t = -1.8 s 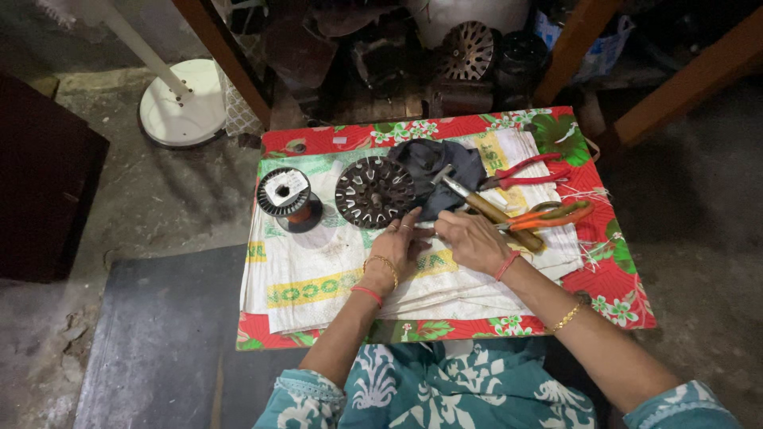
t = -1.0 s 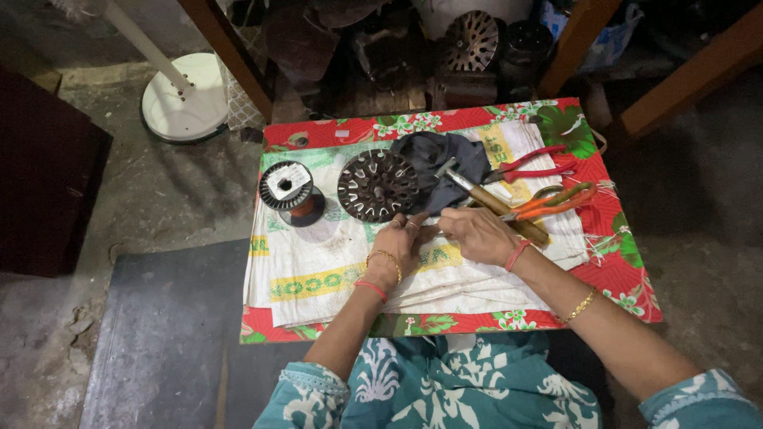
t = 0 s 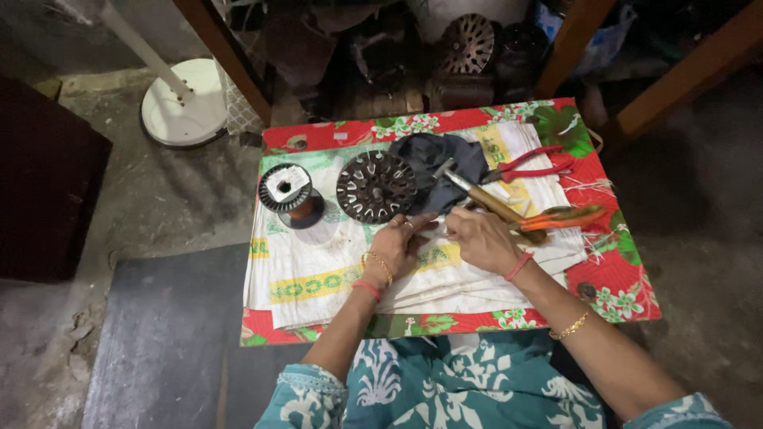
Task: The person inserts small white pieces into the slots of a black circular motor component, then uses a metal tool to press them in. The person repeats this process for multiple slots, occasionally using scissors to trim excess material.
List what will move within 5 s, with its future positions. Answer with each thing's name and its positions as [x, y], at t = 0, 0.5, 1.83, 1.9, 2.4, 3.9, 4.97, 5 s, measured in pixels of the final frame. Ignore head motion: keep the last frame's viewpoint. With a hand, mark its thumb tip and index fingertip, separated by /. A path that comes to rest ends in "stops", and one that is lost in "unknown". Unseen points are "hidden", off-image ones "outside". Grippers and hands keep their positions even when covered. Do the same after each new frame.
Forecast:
left hand: [412, 245]/[433, 215] [423, 241]/[426, 200] [421, 240]/[424, 206] [421, 241]/[424, 207] [421, 242]/[432, 201] [416, 239]/[419, 206] [416, 242]/[422, 200] [416, 243]/[423, 200]
right hand: [454, 236]/[455, 233] [448, 229]/[453, 225] [450, 228]/[454, 229] [449, 229]/[454, 230] [452, 230]/[451, 229] [452, 238]/[448, 238] [446, 244]/[442, 243] [445, 242]/[443, 242]

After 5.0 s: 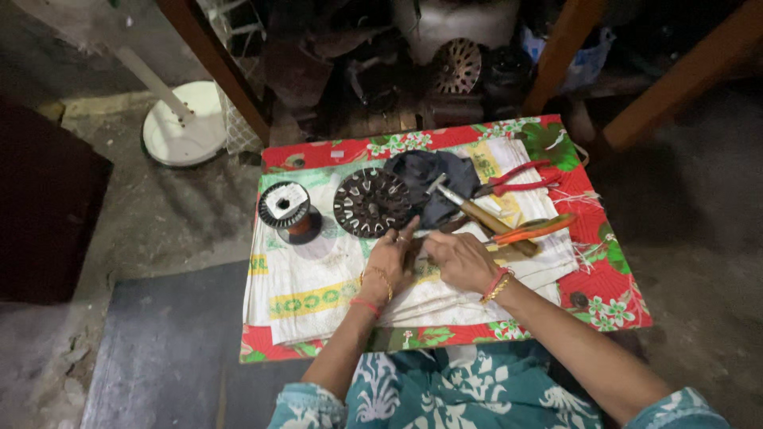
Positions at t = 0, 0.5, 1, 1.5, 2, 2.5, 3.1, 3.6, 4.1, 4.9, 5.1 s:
orange-handled scissors: [502, 237] [509, 196] [509, 209] stops
small white insulation piece: hidden hidden hidden hidden [415, 237] [417, 239] [433, 221] hidden hidden hidden hidden
left hand: [410, 257]/[416, 215] [423, 260]/[410, 223] [416, 256]/[418, 242] [417, 247]/[421, 239] [412, 248]/[412, 235] [410, 238]/[414, 235] [422, 244]/[416, 230] [433, 248]/[435, 242] [414, 231]/[422, 220] [418, 231]/[419, 223] [416, 242]/[411, 228]
right hand: [439, 256]/[437, 256] [439, 207]/[442, 195] [455, 295]/[454, 279] [465, 214]/[468, 206] [421, 241]/[417, 230] [424, 238]/[422, 232] [446, 218]/[446, 213] [443, 219]/[445, 213] [444, 216]/[448, 209] [442, 215]/[440, 207] [442, 225]/[441, 219]

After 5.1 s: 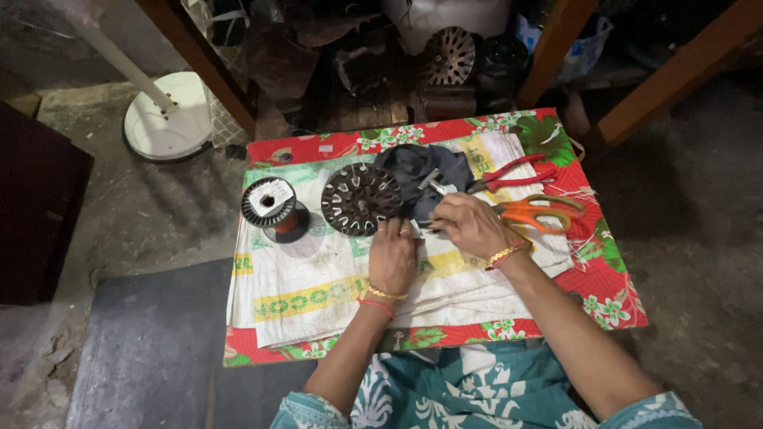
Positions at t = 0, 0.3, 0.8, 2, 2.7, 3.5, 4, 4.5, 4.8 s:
orange-handled scissors: [505, 211] [508, 206] [504, 229] [499, 226] [501, 239] [504, 239] [503, 243] stops
left hand: [413, 241]/[407, 227] [407, 253]/[413, 241] [412, 261]/[412, 238] [411, 262]/[414, 238] [414, 265]/[415, 242] [413, 262]/[419, 239] [414, 265]/[405, 214] stops
right hand: [440, 225]/[438, 218] [441, 228]/[440, 224] [437, 235]/[432, 234] [426, 237]/[433, 231] [428, 233]/[435, 231] [429, 237]/[436, 233] [441, 240]/[436, 239] [437, 245]/[432, 242] [438, 248]/[433, 243]

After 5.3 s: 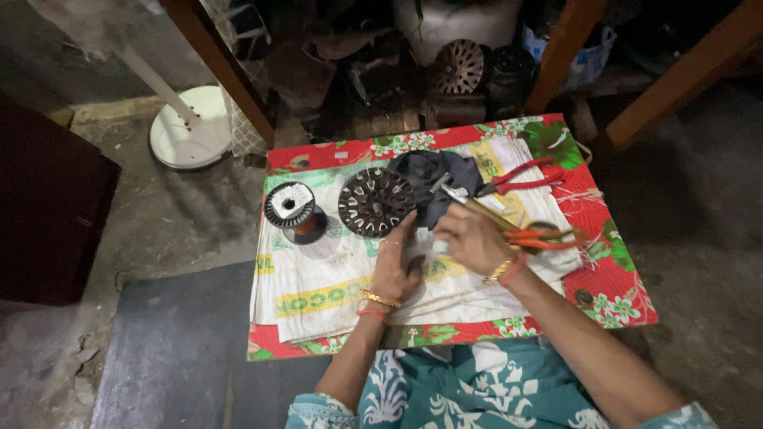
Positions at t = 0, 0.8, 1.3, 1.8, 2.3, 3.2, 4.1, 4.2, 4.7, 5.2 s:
orange-handled scissors: [513, 237] [514, 195] stops
left hand: [417, 260]/[412, 213] [413, 261]/[407, 219] [424, 233]/[421, 229] [416, 230]/[416, 222] [420, 226]/[418, 224] [425, 238]/[424, 225] [420, 230]/[422, 225] [419, 230]/[421, 226] [415, 231]/[412, 209] [375, 198]/[370, 184]
right hand: [442, 231]/[442, 231] [436, 241]/[421, 228] [435, 219]/[432, 215] [425, 238]/[426, 208] [431, 234]/[430, 218] [432, 233]/[432, 224] [427, 233]/[427, 229] [426, 234]/[426, 228] [429, 231]/[432, 221] [431, 227]/[438, 222]

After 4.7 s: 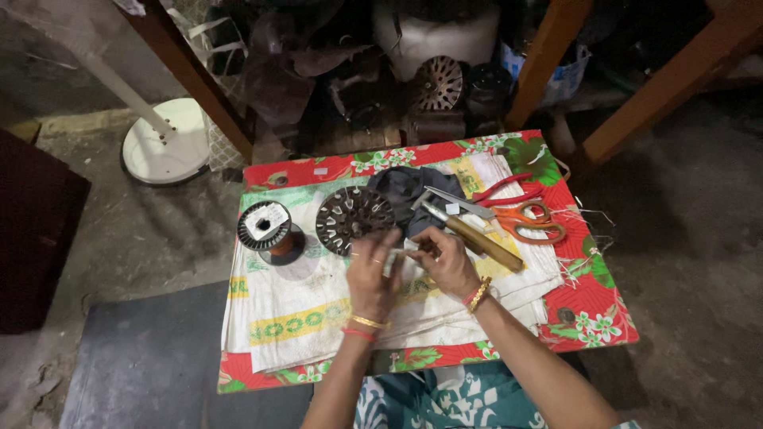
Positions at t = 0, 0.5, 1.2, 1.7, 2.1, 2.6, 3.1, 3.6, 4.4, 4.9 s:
black circular slotted motor stator: [355, 220] [361, 220] [390, 226] [386, 230] [384, 231] [382, 233] [383, 231] [386, 234] [388, 228] [388, 228]
small white insulation piece: [410, 245] [415, 241] [432, 225] [391, 229] [383, 218] [383, 220] [384, 223] [399, 235] [397, 257] [395, 266]
left hand: [400, 253]/[395, 231] [359, 219]/[353, 204] [383, 230]/[372, 220] [383, 249]/[375, 229] [380, 252]/[373, 231] [379, 253]/[372, 231] [380, 252]/[374, 230] [377, 246]/[370, 223] [391, 266]/[388, 260] [389, 265]/[392, 265]
right hand: [413, 251]/[417, 241] [416, 247]/[423, 241] [432, 231]/[438, 227] [398, 232]/[402, 229] [388, 221]/[394, 219] [383, 227]/[386, 219] [388, 225]/[394, 222] [399, 235]/[395, 223] [401, 263]/[402, 256] [401, 266]/[401, 262]

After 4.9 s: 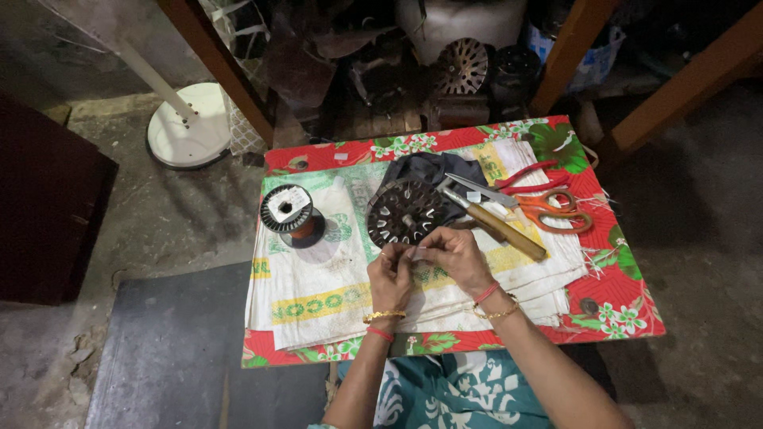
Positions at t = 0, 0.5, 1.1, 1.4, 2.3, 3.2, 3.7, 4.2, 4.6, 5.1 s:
small white insulation piece: [414, 251] [415, 249] [415, 244] [418, 241] [416, 247] [414, 250] [416, 254] [413, 256] [409, 255] [408, 200]
left hand: [408, 250]/[410, 250] [409, 252]/[410, 252] [409, 247]/[409, 249] [414, 248]/[412, 249] [410, 249]/[411, 250] [409, 250]/[409, 248] [410, 257]/[411, 248] [402, 256]/[407, 256] [394, 253]/[400, 251] [387, 236]/[365, 228]
right hand: [420, 251]/[420, 248] [421, 249]/[422, 251] [422, 248]/[421, 244] [427, 244]/[427, 245] [421, 252]/[420, 249] [420, 252]/[418, 250] [421, 258]/[421, 253] [420, 261]/[417, 254] [417, 261]/[414, 249] [417, 205]/[420, 204]

